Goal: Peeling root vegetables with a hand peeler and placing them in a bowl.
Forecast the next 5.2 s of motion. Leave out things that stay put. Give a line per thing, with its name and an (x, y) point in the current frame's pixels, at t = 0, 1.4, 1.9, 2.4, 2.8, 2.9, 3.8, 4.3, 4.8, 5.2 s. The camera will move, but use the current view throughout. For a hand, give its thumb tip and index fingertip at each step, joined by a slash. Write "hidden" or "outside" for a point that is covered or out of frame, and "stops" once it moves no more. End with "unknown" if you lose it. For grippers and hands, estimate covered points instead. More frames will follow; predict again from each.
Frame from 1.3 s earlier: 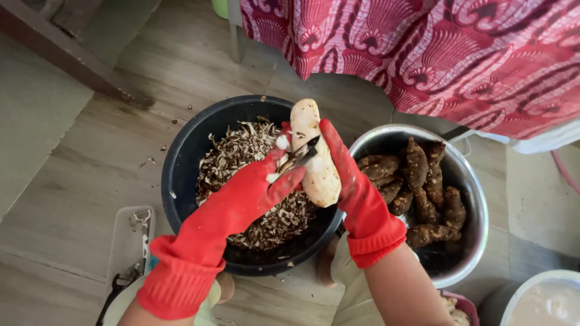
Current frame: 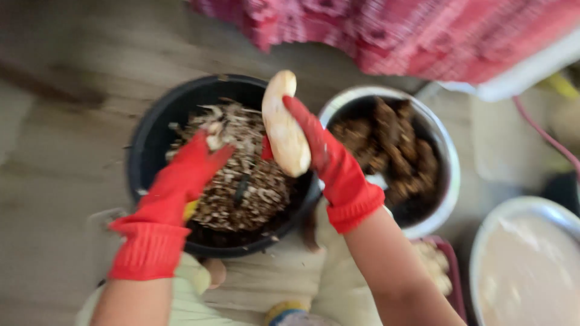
large peeled white root: (285, 125) hidden (526, 178) stops
tapered taro root: (387, 125) (387, 125) (382, 114) (362, 146) (316, 81) (295, 87) (237, 142) (275, 114) (256, 130) (263, 139)
yellow-handled knife: (199, 186) (195, 186) (160, 216) (174, 198) (232, 138) (239, 115) (233, 122) (192, 123) (243, 117) (256, 121)
left hand: (229, 152)/(217, 128) (217, 183)/(215, 168) (178, 181)/(184, 173) (189, 182)/(195, 173) (230, 132)/(229, 96) (232, 117)/(226, 78) (242, 137)/(204, 96) (174, 142)/(166, 116) (266, 163)/(223, 93) (276, 166)/(238, 106)
right hand: (295, 105)/(269, 113) (386, 147)/(399, 141) (369, 126)/(388, 122) (363, 140)/(359, 139) (305, 105)/(302, 66) (277, 122)/(277, 71) (244, 158)/(238, 121) (275, 99)/(272, 94) (275, 100)/(246, 110) (279, 110)/(253, 121)

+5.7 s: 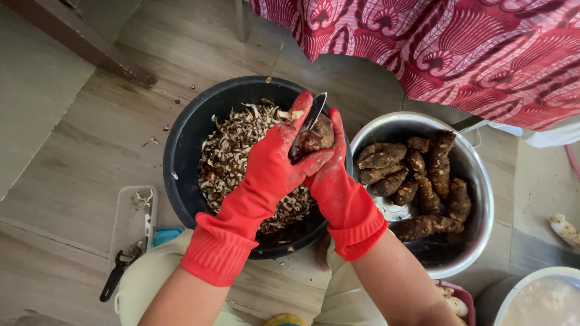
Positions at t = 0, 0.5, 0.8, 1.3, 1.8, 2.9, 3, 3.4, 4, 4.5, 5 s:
tapered taro root: (315, 137) (314, 137) (312, 136) (320, 108) (309, 135) (272, 181) (271, 181) (274, 186) (274, 190) (274, 186) (273, 195)
yellow-handled knife: (309, 120) (313, 128) (311, 128) (231, 140) (213, 180) stops
black-handled peeler: (267, 180) (267, 180) (267, 180) (267, 180) (260, 182) (262, 189) (265, 194) (266, 173) (264, 180) (265, 175) (262, 180)
left hand: (336, 157)/(313, 106) (329, 157)/(320, 109) (315, 148)/(312, 111) (242, 131)/(235, 110) (265, 196)/(254, 183) (264, 204)/(260, 191) (266, 209)/(263, 196) (267, 173)/(264, 175) (266, 183)/(265, 185) (270, 180)/(267, 180) (266, 182)/(263, 186)
right hand: (335, 115)/(305, 114) (337, 113)/(304, 115) (332, 122)/(303, 128) (339, 92)/(332, 90) (316, 121)/(308, 132) (283, 173)/(271, 183) (283, 176)/(272, 184) (281, 183)/(275, 183) (282, 181)/(273, 194) (276, 174)/(275, 186) (285, 189)/(276, 195)

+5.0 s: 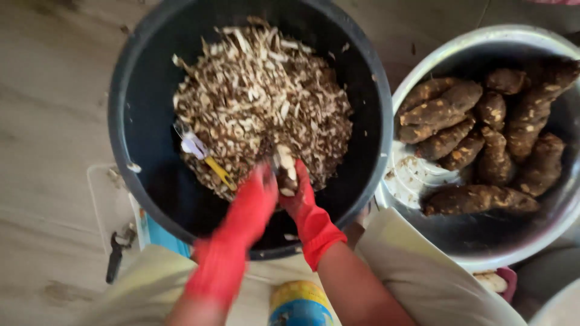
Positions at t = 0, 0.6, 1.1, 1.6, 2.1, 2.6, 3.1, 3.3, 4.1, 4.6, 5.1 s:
tapered taro root: (285, 168) (286, 160) (289, 161) (288, 162) (277, 162) (279, 158) (283, 158) (282, 160) (283, 152) (287, 151) (286, 157)
black-handled peeler: (267, 169) (275, 185) (279, 190) (275, 183) (254, 156) (271, 185) (274, 181) (265, 148) (273, 183) (277, 162) (271, 152)
left hand: (274, 173)/(271, 170) (274, 200)/(272, 191) (278, 202)/(276, 192) (274, 195)/(274, 185) (256, 163)/(253, 155) (274, 199)/(272, 183) (275, 191)/(276, 181) (265, 153)/(263, 145) (274, 197)/(274, 183) (282, 174)/(280, 160) (273, 158)/(271, 149)
right hand: (301, 161)/(290, 166) (297, 157)/(286, 163) (304, 154)/(291, 161) (300, 155)/(291, 168) (295, 156)/(285, 167) (294, 157)/(279, 171) (296, 158)/(283, 170) (295, 158)/(284, 172) (296, 157)/(286, 169) (302, 156)/(293, 164) (297, 157)/(288, 170)

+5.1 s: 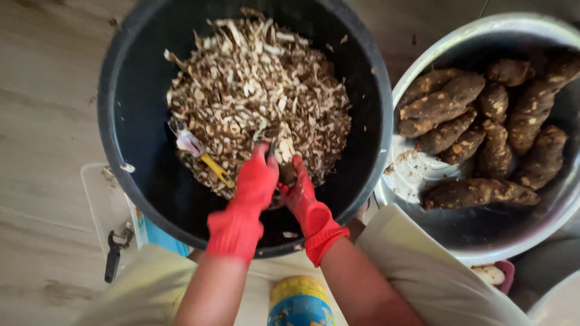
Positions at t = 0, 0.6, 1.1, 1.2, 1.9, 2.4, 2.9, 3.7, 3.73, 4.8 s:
black-handled peeler: (270, 150) (271, 148) (274, 155) (274, 150) (275, 167) (276, 173) (276, 169) (272, 137) (271, 135) (276, 146)
left hand: (272, 157)/(270, 148) (274, 153)/(272, 150) (274, 155)/(272, 151) (274, 149)/(272, 143) (275, 176)/(273, 166) (275, 184)/(272, 176) (277, 173)/(277, 168) (271, 135)/(263, 143) (270, 134)/(263, 140) (277, 148)/(277, 143)
right hand: (296, 155)/(287, 169) (301, 158)/(288, 172) (306, 159)/(291, 172) (304, 155)/(291, 167) (302, 150)/(287, 165) (303, 153)/(284, 170) (296, 154)/(297, 163) (302, 150)/(292, 165) (303, 150)/(292, 165) (310, 144)/(292, 153)

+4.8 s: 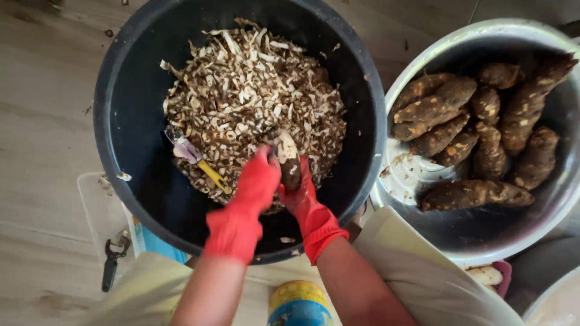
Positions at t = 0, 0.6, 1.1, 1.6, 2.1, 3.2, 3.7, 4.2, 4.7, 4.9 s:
tapered taro root: (288, 159) (292, 165) (292, 161) (291, 166) (292, 161) (294, 159) (293, 160) (275, 170) (283, 174) (281, 167)
black-handled peeler: (271, 153) (267, 151) (272, 144) (278, 152) (280, 181) (270, 144) (281, 158) (250, 133) (265, 166) (259, 174)
left hand: (272, 155)/(272, 150) (268, 153)/(267, 150) (272, 144)/(270, 140) (281, 157)/(279, 152) (277, 193)/(276, 182) (270, 145)/(268, 143) (282, 159)/(278, 153) (239, 133)/(243, 140) (271, 176)/(259, 164) (261, 190)/(258, 167)
right hand: (304, 153)/(287, 161) (311, 158)/(286, 169) (309, 156)/(291, 165) (305, 157)/(294, 163) (310, 158)/(290, 162) (314, 157)/(290, 167) (310, 154)/(294, 163) (302, 160)/(280, 177) (280, 162)/(279, 165) (273, 171)/(285, 164)

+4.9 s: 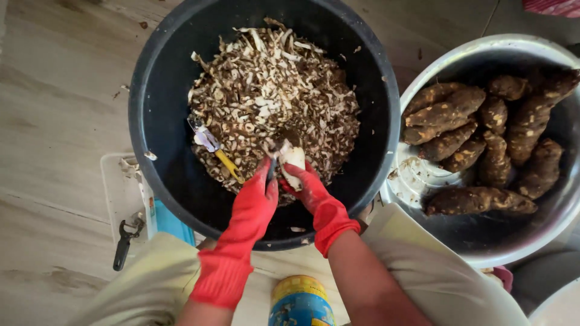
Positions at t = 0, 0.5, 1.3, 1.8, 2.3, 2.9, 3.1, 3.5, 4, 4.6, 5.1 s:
black-handled peeler: (272, 165) (280, 150) (277, 143) (275, 154) (269, 153) (275, 175) (275, 145) (274, 145) (270, 138) (276, 147) (279, 154)
left hand: (274, 180)/(271, 158) (284, 156)/(282, 152) (277, 147)/(276, 140) (280, 160)/(277, 155) (270, 158)/(268, 151) (276, 182)/(275, 170) (280, 148)/(278, 142) (275, 150)/(273, 143) (273, 137)/(268, 134) (279, 151)/(277, 144) (282, 160)/(281, 154)
right hand: (284, 164)/(294, 158) (275, 166)/(295, 156) (278, 173)/(295, 154) (278, 171)/(296, 153) (279, 184)/(288, 160) (272, 169)/(292, 154) (269, 172)/(291, 155) (267, 174)/(291, 154) (272, 175)/(283, 153) (276, 168)/(300, 154) (280, 163)/(298, 155)

